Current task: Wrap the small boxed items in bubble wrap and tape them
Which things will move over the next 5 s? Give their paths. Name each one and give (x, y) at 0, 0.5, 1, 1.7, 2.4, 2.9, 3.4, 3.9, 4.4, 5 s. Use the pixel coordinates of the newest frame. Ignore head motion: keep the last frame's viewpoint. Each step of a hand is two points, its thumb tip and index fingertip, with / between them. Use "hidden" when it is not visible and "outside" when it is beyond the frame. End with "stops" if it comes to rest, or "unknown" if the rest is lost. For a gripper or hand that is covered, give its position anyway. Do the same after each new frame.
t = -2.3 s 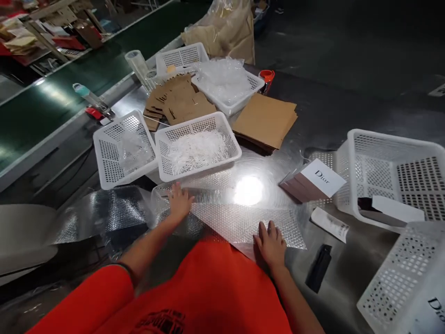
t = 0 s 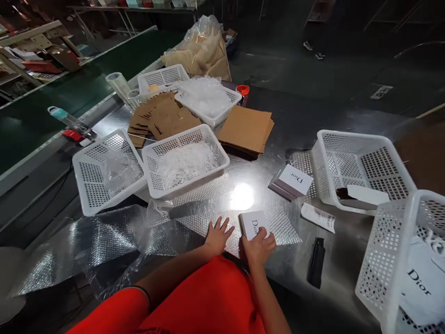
small white Dior box: (254, 226) (252, 228) (253, 228) (254, 225) (276, 210) (273, 210) stops
black utility knife: (316, 263) (316, 263) (316, 263) (316, 263) (316, 263) (318, 258) (243, 216) (262, 261) (317, 270) (317, 270)
long bubble wrap strip: (167, 232) (167, 232) (170, 234) (169, 228) (174, 224) (171, 229) (170, 229) (168, 230) (163, 234) (138, 242)
left hand: (225, 247)/(235, 227) (232, 242)/(238, 226) (241, 245)/(252, 234) (233, 223)/(237, 213) (222, 238)/(231, 225) (229, 227)/(239, 217) (228, 228)/(236, 210) (228, 229)/(235, 209) (226, 214)/(228, 211) (191, 216)/(194, 212)
right hand: (249, 234)/(262, 227) (267, 228)/(277, 226) unknown

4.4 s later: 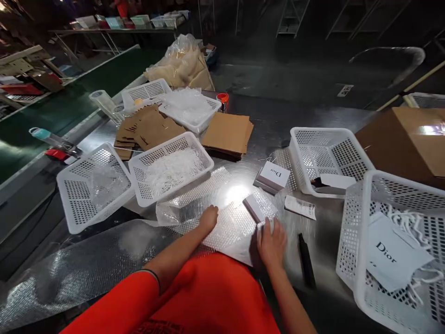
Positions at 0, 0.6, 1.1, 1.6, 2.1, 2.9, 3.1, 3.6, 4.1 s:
long bubble wrap strip: (153, 241) (127, 252) (146, 231) stops
small bubble wrap piece: (247, 225) (244, 222) (247, 210) (257, 204) stops
left hand: (215, 215)/(218, 212) (181, 221)/(185, 217) (235, 224)/(237, 221) (250, 213)/(249, 213) (252, 208)/(251, 210) (249, 213)/(252, 212) (252, 215)/(252, 214) stops
right hand: (265, 229)/(269, 218) (257, 212)/(256, 207) (257, 214)/(255, 204) (256, 211)/(255, 206) (259, 210)/(256, 210) (268, 201)/(266, 204) (260, 205)/(262, 205) (264, 209)/(261, 210) (257, 216)/(252, 213)

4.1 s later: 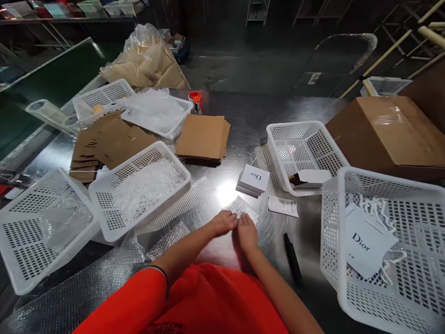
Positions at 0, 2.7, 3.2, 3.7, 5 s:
small white Dior box: (241, 213) (244, 230) stops
yellow tape dispenser: hidden (424, 324) hidden hidden (248, 293)
white basket of Dior bags: (387, 243) (329, 178) (330, 170) stops
small bubble wrap piece: (241, 212) (243, 228) stops
left hand: (235, 220)/(235, 222) (241, 236)/(242, 231) (237, 239)/(242, 230) (236, 240)/(241, 230) (239, 241)/(238, 228)
right hand: (242, 223)/(237, 220) (367, 224)/(346, 222) unknown

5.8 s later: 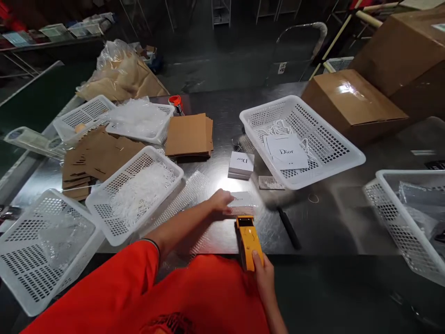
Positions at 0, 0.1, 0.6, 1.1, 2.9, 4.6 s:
small white Dior box: (238, 203) (237, 193) (235, 186) (235, 202) (253, 249) (288, 200)
yellow tape dispenser: (248, 242) (246, 218) (244, 202) (249, 236) (290, 325) (334, 226)
long bubble wrap strip: (188, 226) (188, 226) (188, 226) (188, 226) (188, 226) (112, 310)
small bubble wrap piece: (239, 201) (238, 191) (235, 184) (235, 200) (255, 250) (290, 199)
left hand: (230, 210)/(231, 202) (228, 192)/(229, 186) (229, 186)/(230, 182) (227, 198)/(226, 195) (243, 266)/(248, 229) (183, 246)/(178, 233)
right hand: (253, 246)/(248, 250) (251, 225)/(247, 232) (247, 211)/(244, 218) (252, 238)/(250, 245) (292, 318)/outside (295, 202)/(304, 201)

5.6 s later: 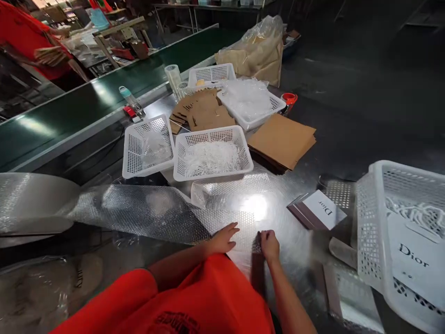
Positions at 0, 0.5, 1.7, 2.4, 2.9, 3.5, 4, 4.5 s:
black utility knife: hidden hidden hidden hidden (268, 254) (202, 209) (202, 208) (251, 212)
long bubble wrap strip: (167, 213) (175, 214) (186, 223) (190, 218) (184, 211) (175, 205) (175, 204) (181, 207)
left hand: (231, 243)/(240, 229) (205, 199)/(201, 196) (222, 229)/(220, 208) (224, 221)/(226, 206) (207, 218)/(208, 199) (195, 211)/(202, 197) stops
right hand: (262, 231)/(261, 234) (273, 233)/(272, 238) (299, 255)/(298, 256) (322, 324)/outside (269, 266)/(269, 250) (208, 212)/(212, 211) (208, 211)/(210, 209) (260, 218)/(262, 214)

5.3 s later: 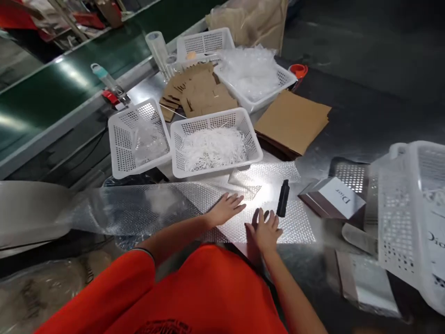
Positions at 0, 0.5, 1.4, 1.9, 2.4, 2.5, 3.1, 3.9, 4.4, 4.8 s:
small white Dior box: (339, 199) (339, 199) (272, 238) (253, 228) (255, 230) (255, 230) (255, 230) (253, 230) (254, 229) (269, 226)
long bubble wrap strip: (191, 209) (195, 218) (179, 221) (179, 221) (179, 221) (179, 221) (179, 225) (168, 225) (164, 222) (167, 217)
left hand: (229, 214)/(244, 205) (239, 207)/(242, 198) (230, 251)/(239, 229) (229, 250)/(238, 227) (230, 252)/(238, 227) (229, 252)/(238, 228) (237, 245)/(238, 227) (253, 230)/(251, 227) (254, 231)/(245, 230) (270, 229)/(258, 230)
right hand: (253, 221)/(263, 209) (267, 230)/(280, 220) (269, 245)/(288, 235) (248, 233)/(264, 225) (264, 222)/(277, 219) (276, 218)/(286, 214) (305, 228)/(313, 228) (249, 242)/(244, 233) (249, 241)/(247, 235) (266, 237)/(262, 230)

